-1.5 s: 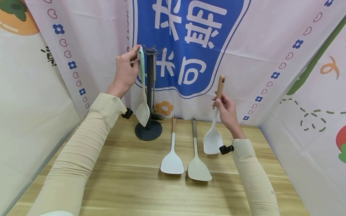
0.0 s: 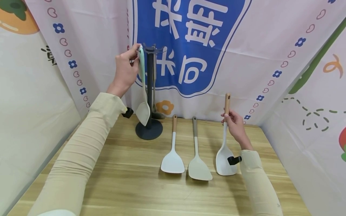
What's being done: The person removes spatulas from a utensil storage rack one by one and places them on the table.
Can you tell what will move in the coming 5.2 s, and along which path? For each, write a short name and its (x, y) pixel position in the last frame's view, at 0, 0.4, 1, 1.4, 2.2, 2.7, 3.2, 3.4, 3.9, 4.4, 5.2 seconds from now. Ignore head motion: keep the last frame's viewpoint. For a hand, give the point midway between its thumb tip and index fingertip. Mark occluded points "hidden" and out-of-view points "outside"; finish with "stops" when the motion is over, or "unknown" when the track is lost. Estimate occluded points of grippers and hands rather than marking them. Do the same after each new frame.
white spatula with wooden handle: (225, 136) (225, 141) (224, 146) (223, 147) (221, 148) (220, 148) (220, 148) (219, 147) (219, 148) (219, 148) (207, 120)
right hand: (220, 111) (220, 115) (216, 122) (215, 124) (212, 129) (211, 131) (210, 132) (210, 132) (211, 132) (211, 132) (201, 117)

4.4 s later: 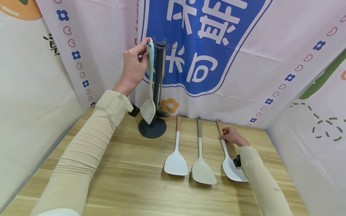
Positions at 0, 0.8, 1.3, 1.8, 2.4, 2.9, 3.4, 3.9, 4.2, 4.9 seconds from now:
stainless steel spatula: (162, 85) (162, 85) (162, 85) (162, 85) (160, 84) (163, 83) (171, 86) (185, 89) (194, 93) (214, 101)
right hand: (217, 133) (208, 118) (178, 104) (162, 77) (156, 66) (159, 63) (165, 65) (179, 67) (187, 69) (207, 75)

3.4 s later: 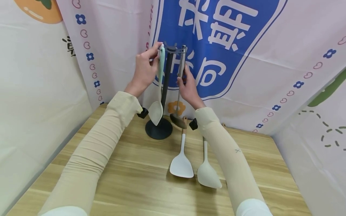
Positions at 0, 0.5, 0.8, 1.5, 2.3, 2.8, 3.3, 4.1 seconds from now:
stainless steel spatula: (180, 88) (194, 93) (203, 96) (222, 105) (238, 118) (246, 126) (251, 132) (258, 141)
right hand: (175, 69) (189, 71) (196, 72) (215, 79) (230, 89) (236, 96) (242, 102) (248, 111)

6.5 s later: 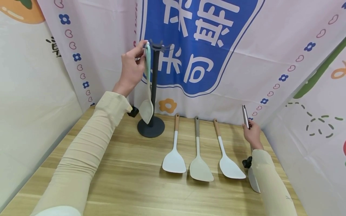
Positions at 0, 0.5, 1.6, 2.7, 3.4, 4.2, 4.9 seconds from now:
stainless steel spatula: (251, 149) (249, 149) (248, 152) (247, 153) (247, 154) (238, 175) (238, 175)
left hand: (143, 47) (142, 47) (142, 47) (142, 48) (142, 48) (133, 64) (137, 72)
right hand: (239, 122) (235, 128) (234, 135) (235, 137) (236, 136) (207, 76) (159, 51)

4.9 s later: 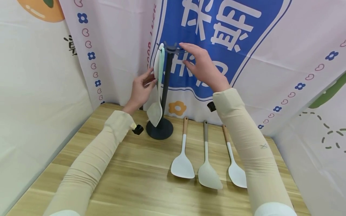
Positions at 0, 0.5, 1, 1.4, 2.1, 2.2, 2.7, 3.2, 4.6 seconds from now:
white spatula with steel neck and white handle: (157, 82) (156, 83) (156, 83) (155, 82) (151, 80) (150, 80) (147, 78) (145, 78) (139, 92)
left hand: (151, 74) (152, 76) (151, 75) (149, 73) (146, 69) (145, 69) (141, 65) (138, 65) (134, 79)

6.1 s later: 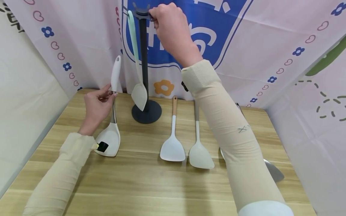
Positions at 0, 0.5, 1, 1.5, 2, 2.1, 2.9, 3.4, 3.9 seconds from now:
white spatula with steel neck and white handle: (114, 107) (113, 116) (112, 123) (110, 129) (110, 130) (111, 130) (112, 132) stops
left hand: (109, 88) (112, 96) (113, 101) (114, 105) (114, 108) (115, 109) (117, 113) (117, 113) (115, 108)

